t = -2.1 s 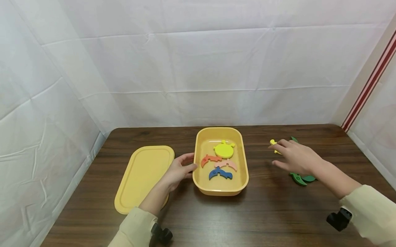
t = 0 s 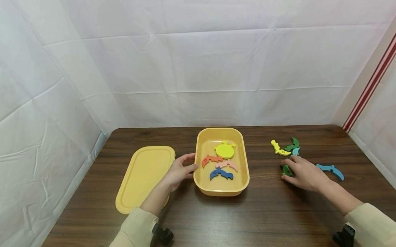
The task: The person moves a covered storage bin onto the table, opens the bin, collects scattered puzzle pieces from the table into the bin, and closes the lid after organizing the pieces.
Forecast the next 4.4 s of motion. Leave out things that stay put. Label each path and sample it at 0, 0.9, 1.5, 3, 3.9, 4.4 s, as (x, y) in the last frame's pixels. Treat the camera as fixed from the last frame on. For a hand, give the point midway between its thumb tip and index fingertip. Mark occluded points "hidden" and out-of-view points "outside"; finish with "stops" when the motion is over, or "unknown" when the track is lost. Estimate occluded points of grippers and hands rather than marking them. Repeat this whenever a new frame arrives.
light green puzzle piece: (286, 170) (282, 165) (280, 166) (274, 156) (256, 154) (245, 157)
right hand: (274, 169) (273, 165) (272, 165) (266, 155) (249, 153) (239, 156)

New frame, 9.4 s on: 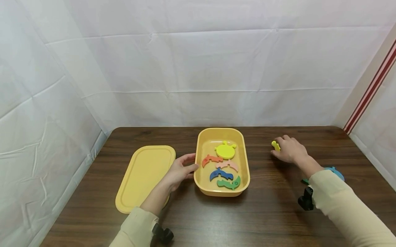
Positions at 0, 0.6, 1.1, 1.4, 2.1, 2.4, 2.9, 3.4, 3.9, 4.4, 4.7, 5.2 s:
yellow curved puzzle piece: (276, 146) (275, 147) (273, 148) (273, 149) (272, 149) (271, 150) (272, 149) (271, 146) (266, 144) (257, 144) (251, 145) (240, 148)
right hand: (266, 144) (266, 147) (265, 147) (265, 148) (265, 149) (265, 149) (265, 148) (264, 145) (259, 145) (251, 145) (244, 146) (234, 150)

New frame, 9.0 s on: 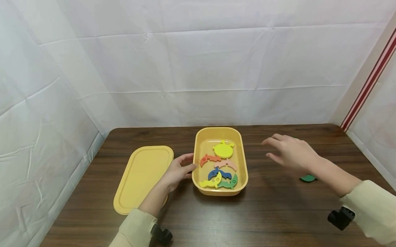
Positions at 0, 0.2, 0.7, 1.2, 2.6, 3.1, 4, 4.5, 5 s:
dark green puzzle piece: (308, 178) (308, 178) (308, 178) (308, 178) (309, 170) (309, 170) (308, 169) (308, 161) (301, 153)
right hand: (258, 150) (265, 148) (279, 152) (289, 158) (296, 166) (297, 166) (297, 164) (296, 159) (291, 152)

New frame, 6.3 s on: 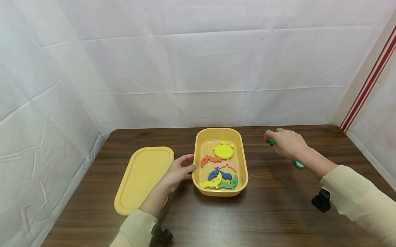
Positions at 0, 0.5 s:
dark green puzzle piece: (272, 141) (260, 142)
right hand: (263, 142) (252, 142)

